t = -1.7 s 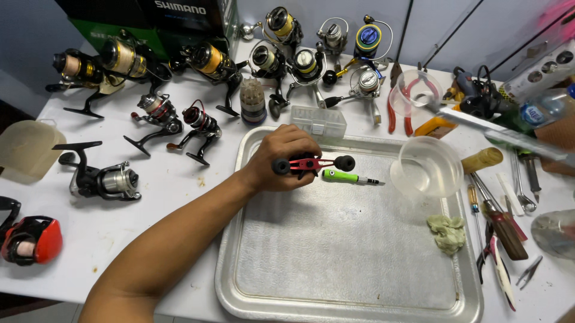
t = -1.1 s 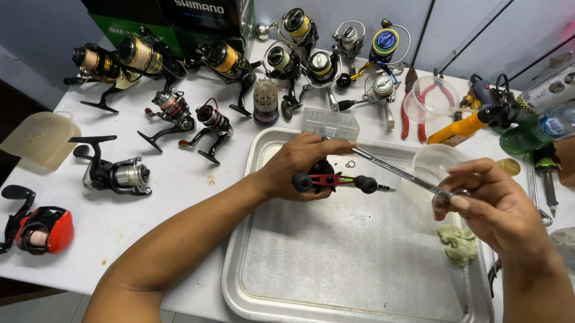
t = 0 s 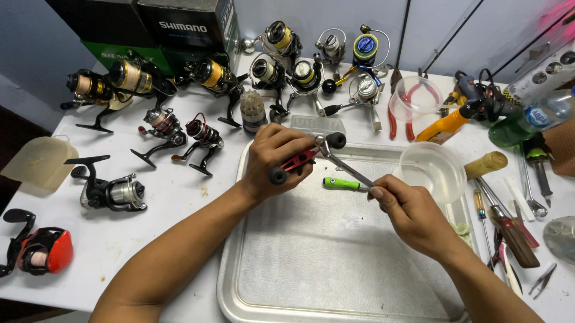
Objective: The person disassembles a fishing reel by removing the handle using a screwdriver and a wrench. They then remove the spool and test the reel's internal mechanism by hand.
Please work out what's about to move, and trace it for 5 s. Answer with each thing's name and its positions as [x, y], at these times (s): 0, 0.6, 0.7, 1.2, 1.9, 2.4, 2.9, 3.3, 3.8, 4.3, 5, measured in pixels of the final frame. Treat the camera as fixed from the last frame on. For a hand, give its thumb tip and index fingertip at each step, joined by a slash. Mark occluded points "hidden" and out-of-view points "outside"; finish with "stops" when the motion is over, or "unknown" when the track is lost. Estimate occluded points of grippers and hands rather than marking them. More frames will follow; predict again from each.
silver box-end wrench: [368, 183] [351, 196] [349, 200] [346, 202] [354, 198] [355, 200] [357, 199] [358, 196] [360, 199] [359, 201] [331, 220]
black baitcasting reel body: [295, 161] [292, 168] [291, 168] [290, 168] [296, 169] [297, 172] [296, 173] [296, 174] [298, 176] [303, 175] hidden
red reel handle with two black knobs: [305, 157] [302, 162] [302, 162] [301, 162] [304, 168] [304, 171] [304, 174] [304, 174] [305, 176] [310, 173] [304, 154]
left hand: [309, 159]/[318, 141] [312, 157]/[316, 143] [311, 158]/[315, 141] [310, 155]/[312, 140] [307, 164]/[315, 139] [308, 179]/[321, 136] [304, 182]/[321, 139] [304, 181]/[322, 140] [304, 183]/[325, 143] [315, 177]/[328, 142] [316, 149]/[309, 116]
right hand: [377, 189]/[371, 198] [360, 199]/[359, 225] [355, 203]/[359, 231] [349, 206]/[367, 235] [356, 202]/[376, 223] [356, 205]/[378, 226] [359, 205]/[379, 224] [360, 201]/[382, 220] [361, 204]/[385, 222] [358, 206]/[382, 227] [330, 220]/[327, 252]

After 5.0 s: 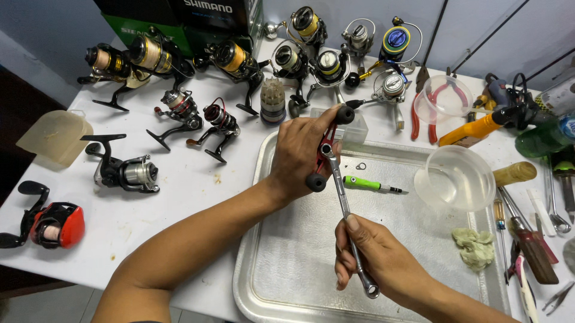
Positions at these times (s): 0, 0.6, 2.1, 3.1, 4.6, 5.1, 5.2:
silver box-end wrench: [348, 218] [374, 201] [388, 190] [339, 205] [402, 194] [428, 211] [519, 201]
red reel handle with two black knobs: [326, 148] [320, 155] [325, 174] [314, 147] [312, 147] [304, 140] [308, 144]
left hand: [338, 144]/[336, 109] [331, 148]/[333, 114] [339, 173]/[348, 141] [330, 145]/[318, 108] [327, 141]/[323, 106] [317, 135]/[314, 100] [321, 139]/[320, 104]
right hand: [348, 219]/[341, 251] [380, 207]/[376, 217] [394, 188]/[404, 207] [344, 223]/[336, 232] [399, 191]/[397, 218] [430, 234]/[422, 220] [499, 222]/[490, 211]

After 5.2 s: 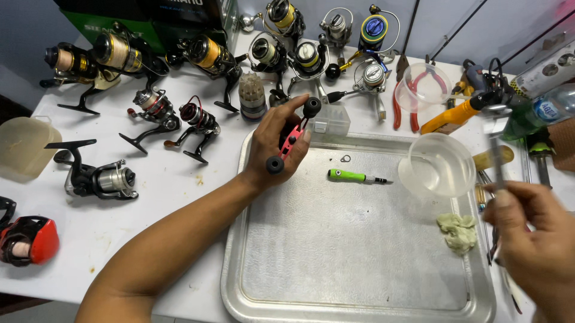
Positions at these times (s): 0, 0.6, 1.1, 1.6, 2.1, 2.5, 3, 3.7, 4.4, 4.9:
silver box-end wrench: [500, 184] [505, 232] [486, 236] stops
black baitcasting reel body: hidden [310, 166] [315, 178] [317, 181] [318, 178] [319, 179] [319, 178] [321, 179] [302, 156] [304, 161]
red reel handle with two black knobs: [292, 139] [314, 171] [317, 185] [312, 196] [313, 191] [314, 191] [314, 190] [315, 191] [309, 160] [311, 165]
small dark handle nut: [292, 139] [314, 171] hidden hidden hidden hidden hidden hidden [371, 149] [357, 160]
left hand: [305, 132]/[302, 97] [329, 167]/[334, 133] [329, 229]/[345, 142] [334, 230]/[350, 136] [333, 228]/[348, 134] [333, 229]/[349, 134] [332, 230]/[348, 134] [332, 230]/[350, 135] [332, 183]/[321, 109] [332, 178]/[322, 115]
right hand: [483, 205]/[474, 196] [499, 232]/[509, 239] [336, 193]/[347, 177] [319, 186]/[335, 179] [318, 188]/[331, 177] [319, 187]/[332, 182] [316, 190]/[334, 182] [317, 189]/[333, 183] [359, 158]/[367, 152] [361, 161]/[359, 149]

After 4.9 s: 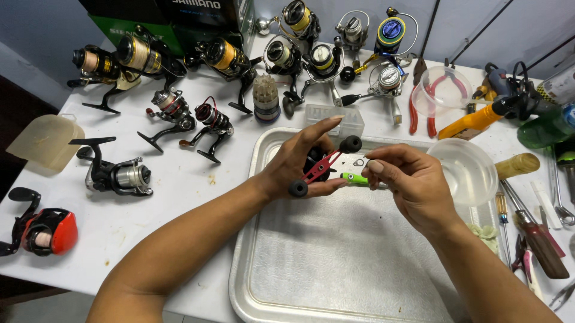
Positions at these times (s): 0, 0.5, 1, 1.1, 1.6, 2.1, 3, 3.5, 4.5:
black baitcasting reel body: [315, 164] [319, 168] [319, 170] [318, 170] [318, 171] [299, 148] [284, 140] [295, 198] [319, 195]
red reel handle with two black knobs: [322, 168] [326, 171] [325, 172] [325, 171] [323, 173] [284, 136] [266, 124] [298, 174] [324, 196]
small dark handle nut: [369, 164] [360, 179] [366, 203] [366, 202] [357, 193] hidden hidden hidden [288, 151]
left hand: [343, 182]/[335, 118] [343, 187]/[341, 125] [344, 189]/[341, 126] [344, 187]/[341, 126] [344, 181]/[341, 128] [302, 129]/[290, 91] [275, 103]/[261, 64] [308, 159]/[319, 137] [325, 238]/[351, 146]
right hand: [373, 165]/[372, 153] [368, 182]/[360, 168] [366, 215]/[365, 200] [367, 212]/[365, 198] [361, 200]/[354, 190] [338, 181]/[341, 172] [313, 167]/[315, 158] [353, 212]/[347, 201] [338, 205]/[349, 176]

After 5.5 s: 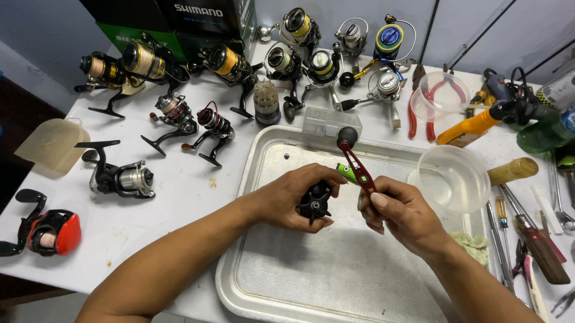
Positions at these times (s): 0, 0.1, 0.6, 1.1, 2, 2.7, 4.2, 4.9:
black baitcasting reel body: [314, 199] [313, 198] [316, 206] [319, 206] [316, 203] [283, 155] [290, 169] [293, 168]
red reel handle with two black knobs: [363, 178] [363, 177] [358, 180] [356, 180] [359, 184] [287, 110] [304, 127] [304, 126]
green-handled screwdriver: [351, 174] [351, 174] [351, 174] [351, 174] [351, 174] [351, 174] [353, 195] [406, 205]
left hand: [331, 224]/[345, 182] [331, 220]/[340, 181] [333, 214]/[351, 169] [335, 213]/[357, 172] [330, 222]/[351, 159] [309, 163]/[272, 94] [315, 176]/[285, 106] [316, 176]/[286, 111]
right hand: [373, 197]/[360, 204] [377, 194]/[361, 204] [375, 189]/[367, 215] [370, 188]/[354, 208] [373, 179]/[346, 185] [342, 178]/[330, 175] [368, 208]/[372, 191] [410, 226]/[409, 187]

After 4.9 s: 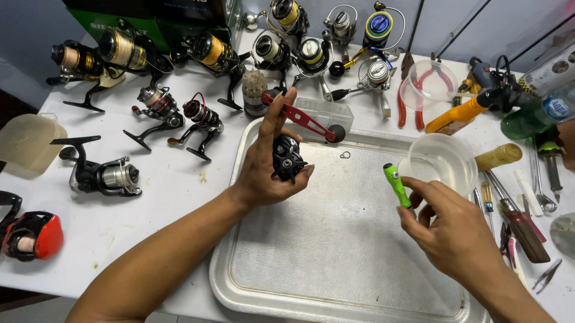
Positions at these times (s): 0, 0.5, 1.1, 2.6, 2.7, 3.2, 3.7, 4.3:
black baitcasting reel body: [287, 159] [287, 159] [287, 157] [292, 162] [292, 163] [301, 179] [291, 167] [302, 167]
red reel handle with two black knobs: [297, 116] [297, 116] [298, 116] [303, 123] [304, 123] [325, 147] [331, 161] [326, 164]
green-handled screwdriver: [401, 193] [410, 187] [513, 166] [443, 178] stops
left hand: [309, 167]/[279, 100] [309, 166]/[281, 100] [309, 167]/[281, 98] [312, 171]/[291, 104] [312, 171]/[292, 104] [320, 187]/[313, 126] [315, 178]/[300, 118] [331, 200]/[304, 118]
right hand: [402, 213]/[401, 176] [408, 202]/[408, 177] [493, 177]/[507, 164] [463, 199]/[469, 203] [463, 197]/[473, 206] [349, 193]/[359, 149] [337, 176]/[345, 175] [332, 184]/[324, 153]

